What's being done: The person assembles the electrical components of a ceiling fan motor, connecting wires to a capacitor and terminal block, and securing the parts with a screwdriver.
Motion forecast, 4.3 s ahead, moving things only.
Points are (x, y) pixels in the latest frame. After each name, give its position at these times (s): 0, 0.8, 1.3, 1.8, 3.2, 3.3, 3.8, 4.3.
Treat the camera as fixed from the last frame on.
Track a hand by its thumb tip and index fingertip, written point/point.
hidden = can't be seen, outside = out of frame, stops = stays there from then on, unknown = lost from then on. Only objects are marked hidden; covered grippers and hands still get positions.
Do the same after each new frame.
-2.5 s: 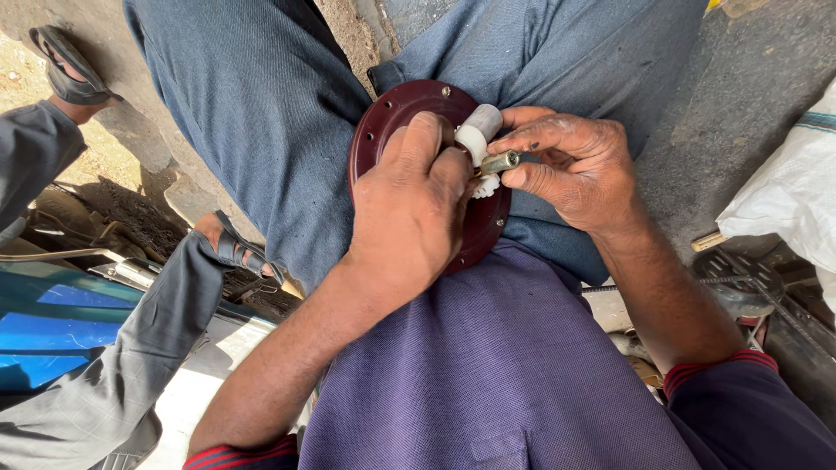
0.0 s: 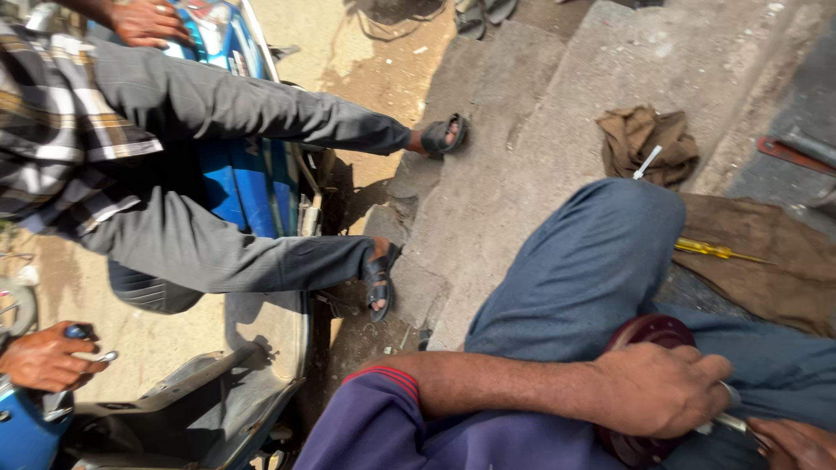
maroon ceiling fan motor: (649, 389) (731, 353) (740, 362) (743, 359) (726, 355) (735, 357) stops
black wire sleeve: hidden (834, 444) outside outside outside outside outside outside
left hand: (701, 410)/(714, 395) (821, 439)/outside (806, 432)/outside (800, 441)/outside (780, 433)/(806, 429) (782, 429)/(819, 429) (782, 427)/(816, 423) (782, 429)/(813, 424)

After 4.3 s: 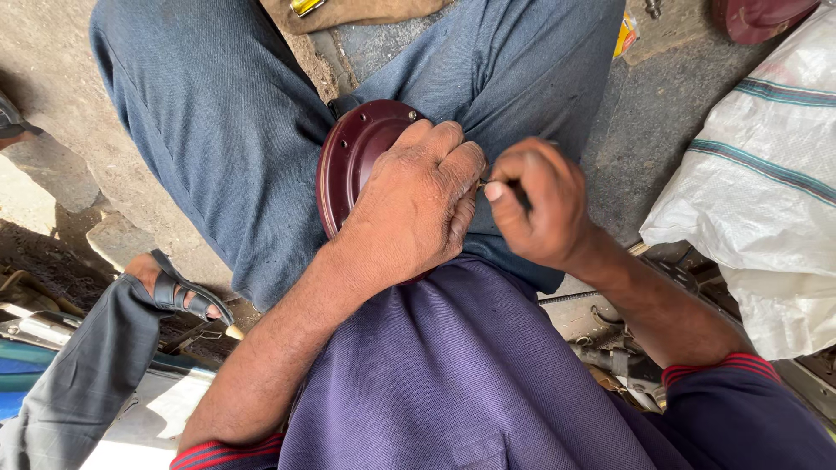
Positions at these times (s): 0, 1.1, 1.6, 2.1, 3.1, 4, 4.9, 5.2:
black wire sleeve: (517, 195) (497, 187) hidden hidden (522, 171) (509, 165) (480, 168) (473, 173)
left hand: (467, 195)/(475, 172) (475, 195)/(481, 171) (478, 194)/(482, 168) (473, 202)/(490, 166) (466, 194)/(493, 165) (423, 218)/(426, 191) (426, 200)/(422, 166) (427, 195)/(425, 170)
right hand: (488, 180)/(496, 177) (497, 187)/(507, 171) (505, 175)/(502, 185) (503, 176)/(505, 179) (493, 202)/(494, 168) (494, 181)/(473, 179) (477, 174)/(479, 160) (485, 178)/(474, 165)

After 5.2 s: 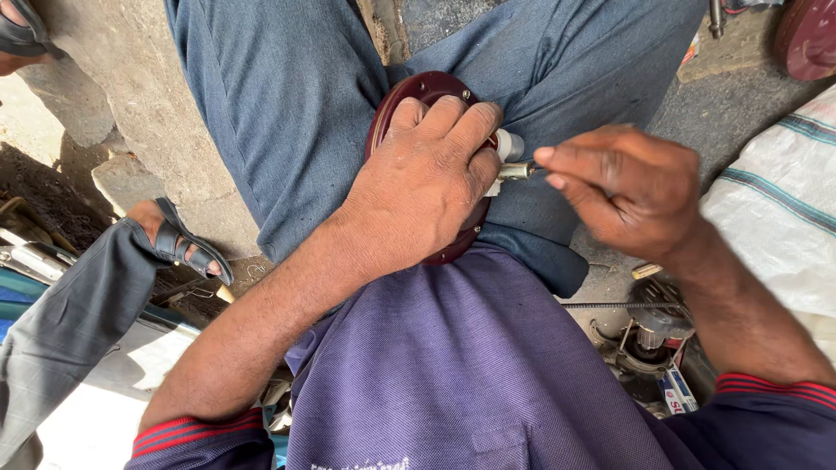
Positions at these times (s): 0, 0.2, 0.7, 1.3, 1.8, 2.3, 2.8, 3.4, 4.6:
right hand: (546, 173)/(543, 157) (559, 164)/(539, 159) (543, 178)/(542, 156) (547, 177)/(546, 157) (539, 184)/(544, 159) (533, 184)/(545, 159) (528, 191)/(540, 168) (549, 181)/(548, 175) (537, 187)/(539, 171)

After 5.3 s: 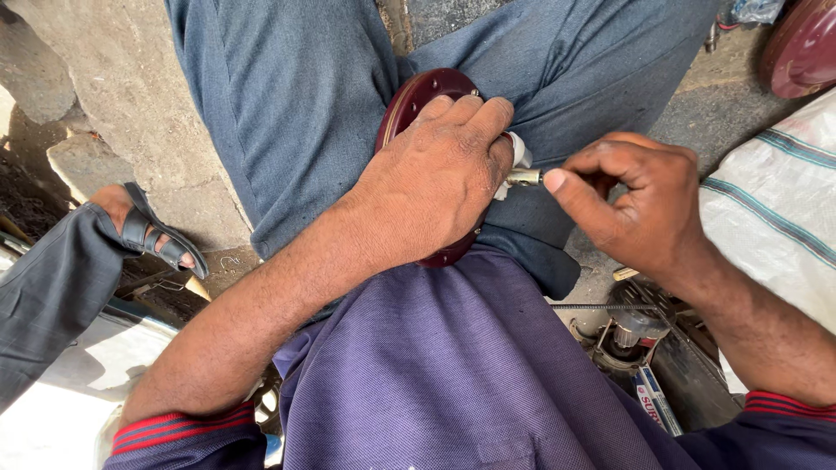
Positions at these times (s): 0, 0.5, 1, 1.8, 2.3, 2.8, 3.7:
right hand: (559, 179)/(569, 176) (553, 177)/(549, 172) (562, 170)/(547, 164) (560, 177)/(538, 167) stops

